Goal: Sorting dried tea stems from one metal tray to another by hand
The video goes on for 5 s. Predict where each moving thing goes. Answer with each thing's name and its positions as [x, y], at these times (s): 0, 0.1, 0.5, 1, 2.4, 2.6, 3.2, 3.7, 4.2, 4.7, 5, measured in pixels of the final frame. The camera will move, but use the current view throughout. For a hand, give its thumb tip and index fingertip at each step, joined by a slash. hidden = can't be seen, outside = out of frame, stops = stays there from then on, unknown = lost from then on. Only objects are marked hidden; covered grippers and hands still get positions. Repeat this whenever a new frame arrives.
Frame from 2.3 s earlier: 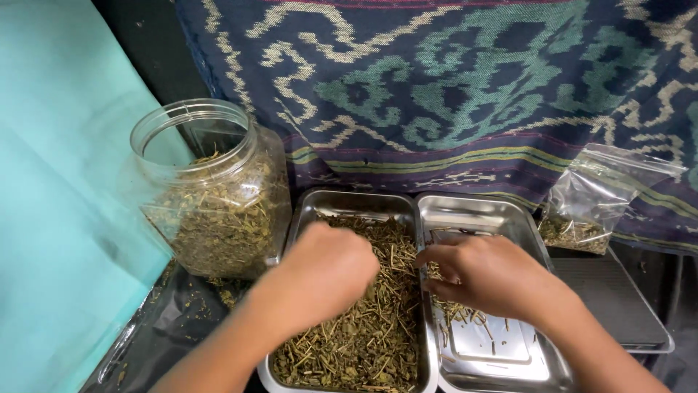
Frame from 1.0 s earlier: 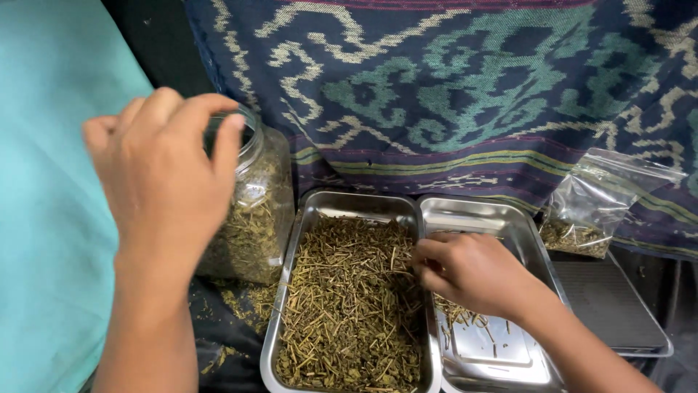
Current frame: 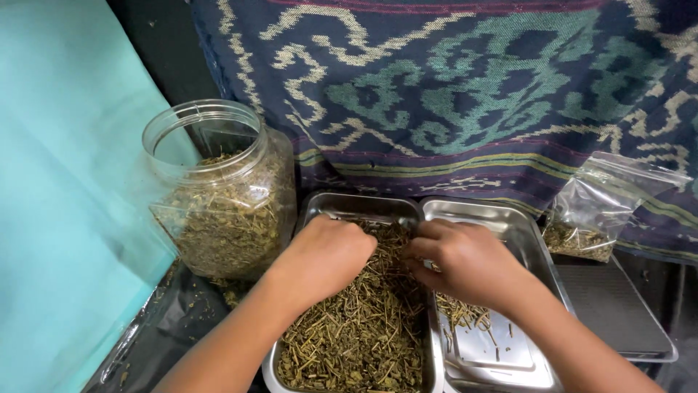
left hand: [354, 256]/[354, 263] [351, 253]/[352, 261] [352, 288]/[357, 294] [339, 271]/[339, 287] [345, 168]/[347, 167] [283, 125]/[275, 131] [249, 118]/[243, 98] [263, 123]/[241, 94] [300, 145]/[279, 121] [350, 182]/[338, 163] [345, 264]/[341, 271]
right hand: [416, 273]/[414, 260] [434, 272]/[434, 257] [417, 278]/[414, 252] [408, 280]/[405, 274] [418, 309]/[401, 293] [409, 308]/[410, 305] [382, 276]/[376, 247] [314, 316]/[302, 299] [341, 265]/[344, 259] [404, 246]/[372, 238] [429, 269]/[426, 258]

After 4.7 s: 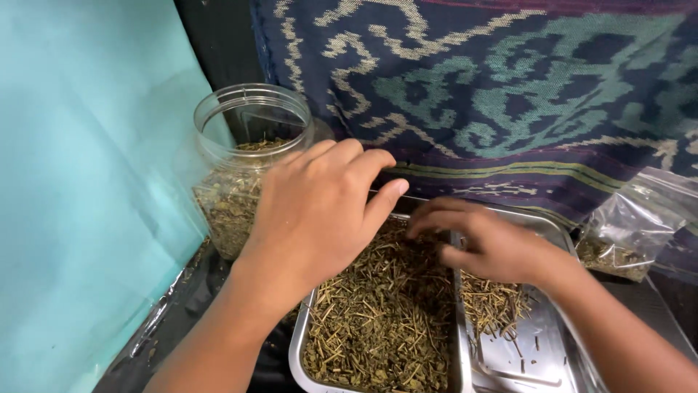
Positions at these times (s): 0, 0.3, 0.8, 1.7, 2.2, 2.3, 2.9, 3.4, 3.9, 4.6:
left hand: [404, 180]/[388, 159] [379, 262]/[373, 269] [344, 237]/[342, 260] [385, 245]/[366, 255] [403, 245]/[376, 256] [400, 246]/[375, 257] [389, 262]/[358, 269] [386, 250]/[347, 270] [391, 260]/[356, 266] [391, 263]/[357, 266]
right hand: [442, 250]/[408, 238] [461, 274]/[457, 263] [490, 270]/[510, 282] [372, 237]/[367, 238] [393, 246]/[398, 249] [400, 256]/[393, 253] [441, 265]/[429, 259] [365, 293]/[367, 277] [399, 309]/[397, 284] [388, 291]/[386, 279]

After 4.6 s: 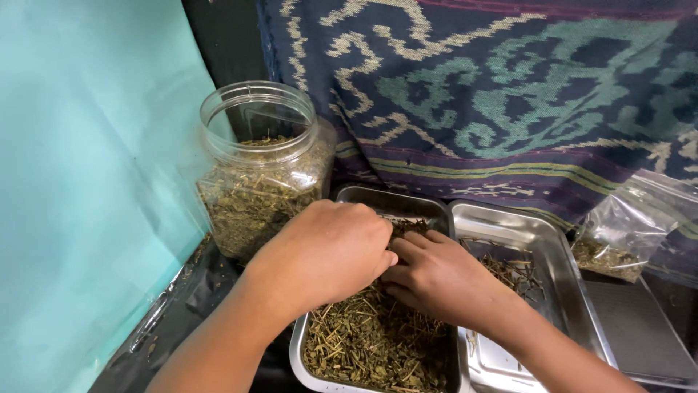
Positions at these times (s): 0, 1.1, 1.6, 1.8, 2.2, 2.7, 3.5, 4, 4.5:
left hand: [394, 259]/[360, 262] [410, 308]/[399, 327] [399, 282]/[385, 287] [394, 283]/[378, 291] [377, 260]/[360, 289] [387, 266]/[366, 281] [390, 272]/[372, 279] [374, 289]/[375, 318] [371, 286]/[373, 313]
right hand: [389, 288]/[387, 277] [499, 304]/[488, 290] [421, 358]/[411, 349] [419, 307]/[393, 300] [436, 228]/[425, 207] [424, 233]/[402, 231] [424, 250]/[417, 248] [503, 264]/[486, 265] [489, 283]/[478, 257]

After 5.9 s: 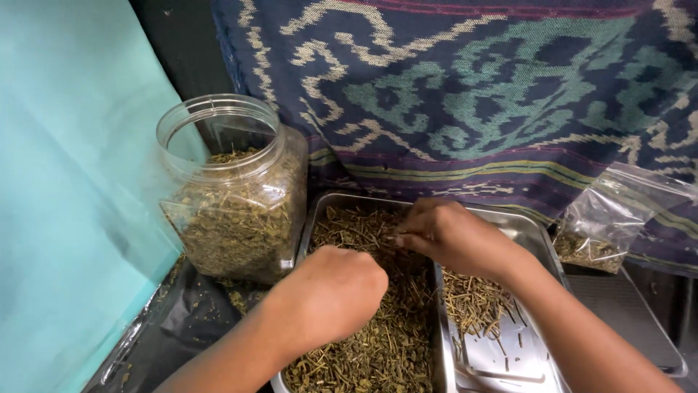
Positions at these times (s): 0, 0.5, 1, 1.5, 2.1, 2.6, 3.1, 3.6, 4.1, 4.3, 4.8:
small clump of dried tea leaves: hidden hidden hidden hidden [367, 169] [241, 119] hidden hidden hidden hidden hidden
pinch of dried tea stems: hidden hidden hidden hidden hidden [445, 295] [506, 283] hidden hidden hidden hidden
left hand: [353, 288]/[354, 304] [384, 318]/[375, 339] [420, 369]/[414, 347] [420, 335]/[417, 330] [367, 174]/[358, 158] [249, 121]/[243, 115] [250, 119]/[249, 115] [377, 311]/[370, 337] [384, 309]/[372, 329] [390, 324]/[377, 343] [371, 305]/[364, 333]
right hand: [401, 245]/[391, 238] [479, 274]/[468, 272] [494, 297]/[487, 272] [474, 302]/[463, 277] [428, 298]/[429, 282] [421, 296]/[416, 293] [480, 284]/[481, 286] [457, 290]/[454, 273] [417, 303]/[424, 300] [455, 290]/[457, 293] [508, 299]/[517, 308]

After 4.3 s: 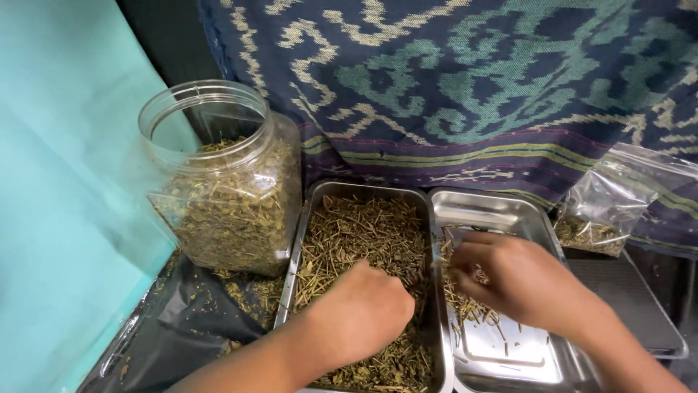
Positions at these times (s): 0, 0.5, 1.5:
left hand: [390, 312]/[376, 330] [370, 293]/[363, 321] [357, 273]/[342, 294]
right hand: [455, 277]/[457, 280] [509, 284]/[518, 293] [442, 250]/[441, 247]

